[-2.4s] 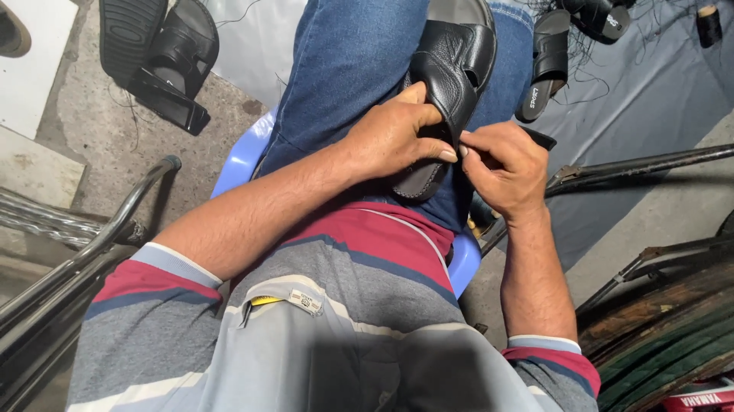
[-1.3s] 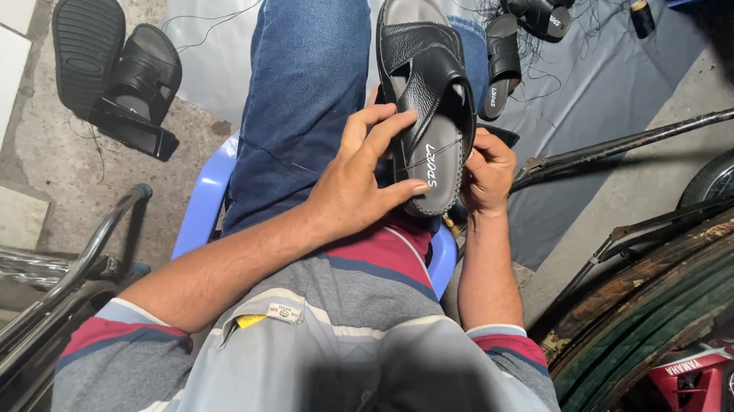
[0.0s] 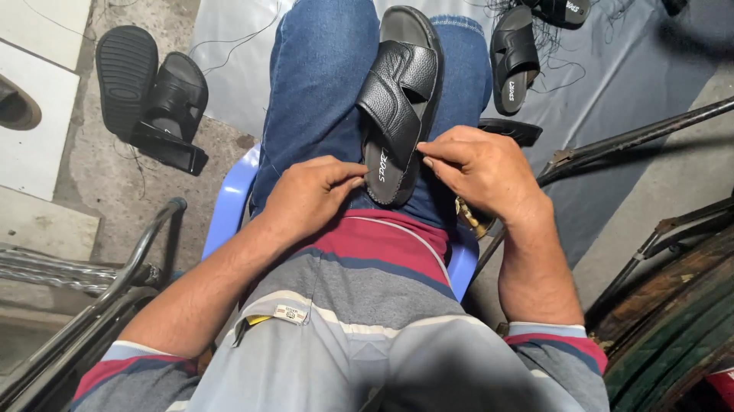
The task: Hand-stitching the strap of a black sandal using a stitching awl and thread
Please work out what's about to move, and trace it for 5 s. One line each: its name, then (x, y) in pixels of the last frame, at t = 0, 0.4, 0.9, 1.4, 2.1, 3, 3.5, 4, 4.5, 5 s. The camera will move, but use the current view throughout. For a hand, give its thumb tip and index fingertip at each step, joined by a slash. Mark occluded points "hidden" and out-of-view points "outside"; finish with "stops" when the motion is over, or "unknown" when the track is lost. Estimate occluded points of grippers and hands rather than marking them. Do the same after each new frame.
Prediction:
black cross-strap sandal: (400, 105) (407, 101) (405, 103) (409, 104) (413, 104) (406, 107) (418, 107) (405, 107) stops
brass-handled stitching awl: hidden hidden (421, 147) (436, 156) (458, 169) (715, 185) (452, 160) (451, 163) (454, 179) (422, 151)
black stitching thread: hidden (386, 171) (300, 176) (430, 153) (425, 155) (519, 166) (429, 161) (420, 152) (419, 162) hidden
left hand: (358, 179)/(367, 169) (379, 182)/(386, 176) (393, 163)/(380, 151) (391, 168)/(400, 135) (404, 178)/(407, 171) (374, 180)/(379, 154) (383, 200)/(384, 202) (389, 175)/(384, 148) (336, 163)/(346, 175) (382, 171)/(386, 146)
right hand: (429, 158)/(420, 147) (428, 159)/(420, 150) (428, 159)/(421, 149) (497, 175)/(463, 145) (432, 168)/(431, 162) (691, 160)/(687, 147) (435, 161)/(439, 153) (431, 155)/(431, 151) (431, 174)/(433, 169) (443, 165)/(427, 150)

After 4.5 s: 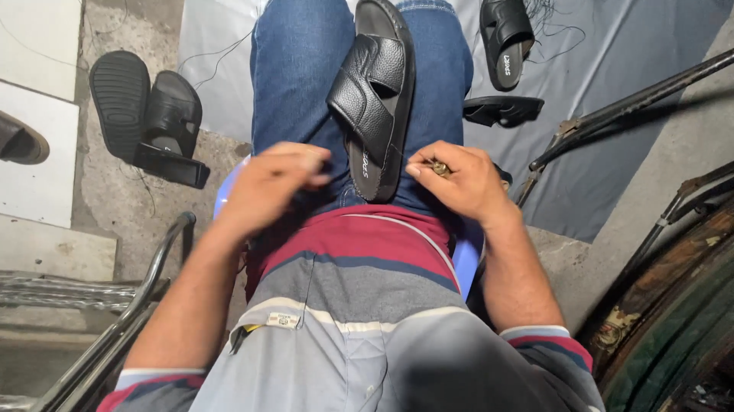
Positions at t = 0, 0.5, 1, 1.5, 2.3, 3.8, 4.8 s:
brass-handled stitching awl: (436, 168) (398, 143) (396, 138) (393, 138) hidden (462, 152) (693, 154)
black stitching thread: (398, 154) hidden hidden hidden hidden (419, 131) (445, 137)
left hand: (314, 165)/(326, 176) (361, 168)/(362, 142) (379, 161)/(370, 150) (386, 158)/(374, 151) (337, 174)/(340, 172) (393, 144)/(399, 137) (359, 164)/(361, 151)
right hand: (412, 165)/(413, 160) (421, 155)/(402, 142) (421, 148)/(398, 138) (415, 152)/(398, 139) (403, 148)/(397, 140) (434, 165)/(432, 106) outside

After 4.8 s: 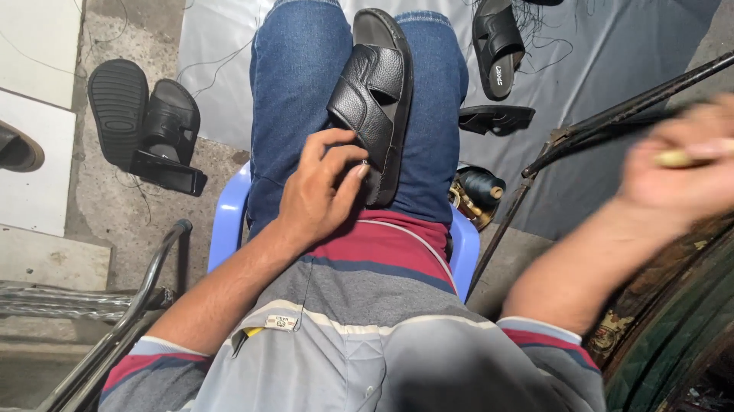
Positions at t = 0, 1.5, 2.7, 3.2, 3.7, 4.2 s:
brass-handled stitching awl: (677, 158) (441, 155) (430, 203) (398, 150) stops
black stitching thread: (442, 143) (398, 144) (281, 186) stops
left hand: (360, 168)/(362, 155) (360, 153)/(362, 144) (374, 166)/(365, 157) stops
right hand: (733, 123)/(733, 135) (411, 145)/(403, 136) (412, 206)/(408, 178) (418, 162)/(405, 148) stops

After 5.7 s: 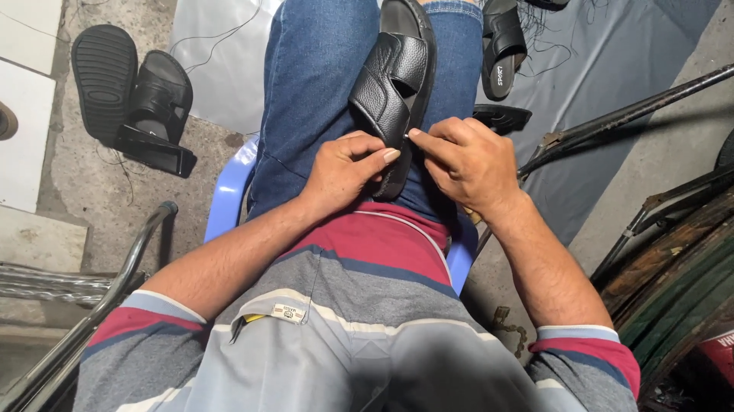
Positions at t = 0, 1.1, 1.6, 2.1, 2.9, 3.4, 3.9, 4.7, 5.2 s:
brass-handled stitching awl: (408, 136) hidden hidden hidden (446, 158) (620, 148) (455, 139) (459, 150) (420, 140)
black stitching thread: hidden hidden hidden (435, 130) (412, 154) (449, 139) (433, 130) (422, 136) hidden
left hand: (392, 154)/(393, 150) (375, 161)/(382, 150) (383, 156)/(369, 143) (399, 159)/(399, 116) (397, 169)/(400, 164) (372, 164)/(376, 137) (376, 276)/(391, 288) (362, 161)/(375, 147) (349, 165)/(347, 129)
right hand: (427, 150)/(413, 133) (418, 143)/(417, 141) (417, 148)/(413, 140) (487, 157)/(458, 125) (422, 169)/(421, 162) (588, 160)/(600, 141) (432, 133)/(433, 128) (435, 139)/(431, 129) (443, 155)/(429, 138)

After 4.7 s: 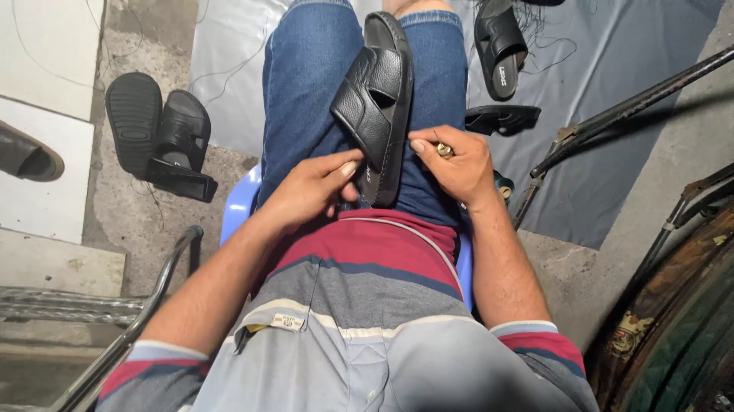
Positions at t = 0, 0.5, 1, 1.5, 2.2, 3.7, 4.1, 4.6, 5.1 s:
brass-handled stitching awl: (443, 150) (398, 143) (393, 140) (393, 139) hidden hidden (428, 135) (450, 153) (444, 150)
left hand: (351, 169)/(365, 155) (335, 173)/(331, 140) (383, 155)/(375, 154) (384, 157)/(376, 155) (340, 173)/(346, 168) (403, 172)/(398, 122) (427, 153)/(423, 123) (411, 148)/(417, 141) (386, 144)/(391, 139)
right hand: (418, 141)/(413, 133) (422, 155)/(406, 140) (420, 151)/(400, 140) (418, 155)/(396, 142) (408, 148)/(403, 141) (469, 159)/(424, 129) (476, 163)/(435, 133) (417, 153)/(413, 130) (416, 149)/(415, 156)

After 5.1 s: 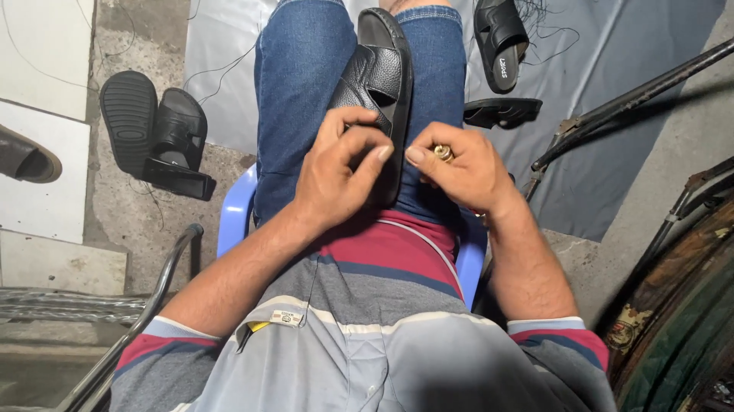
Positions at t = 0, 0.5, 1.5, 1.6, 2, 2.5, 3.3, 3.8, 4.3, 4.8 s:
brass-handled stitching awl: (442, 152) (458, 155) (434, 135) (437, 141) (443, 153) (446, 181) (392, 141) stops
black stitching thread: (400, 151) (402, 148) (396, 131) (398, 132) (400, 142) (404, 170) hidden hidden hidden hidden
left hand: (381, 148)/(386, 143) (378, 167)/(383, 158) (331, 315)/(337, 334) (332, 202)/(352, 225) (368, 167)/(368, 155) (305, 176)/(318, 167) (364, 154)/(353, 142) (375, 155)/(374, 155) (379, 160)/(379, 160) (380, 161)/(381, 166)
right hand: (412, 151)/(412, 159) (422, 164)/(417, 159) (402, 126)/(400, 121) (408, 132)/(403, 129) (412, 143)/(406, 136) (420, 185)/(414, 181) (414, 150)/(399, 140) stops

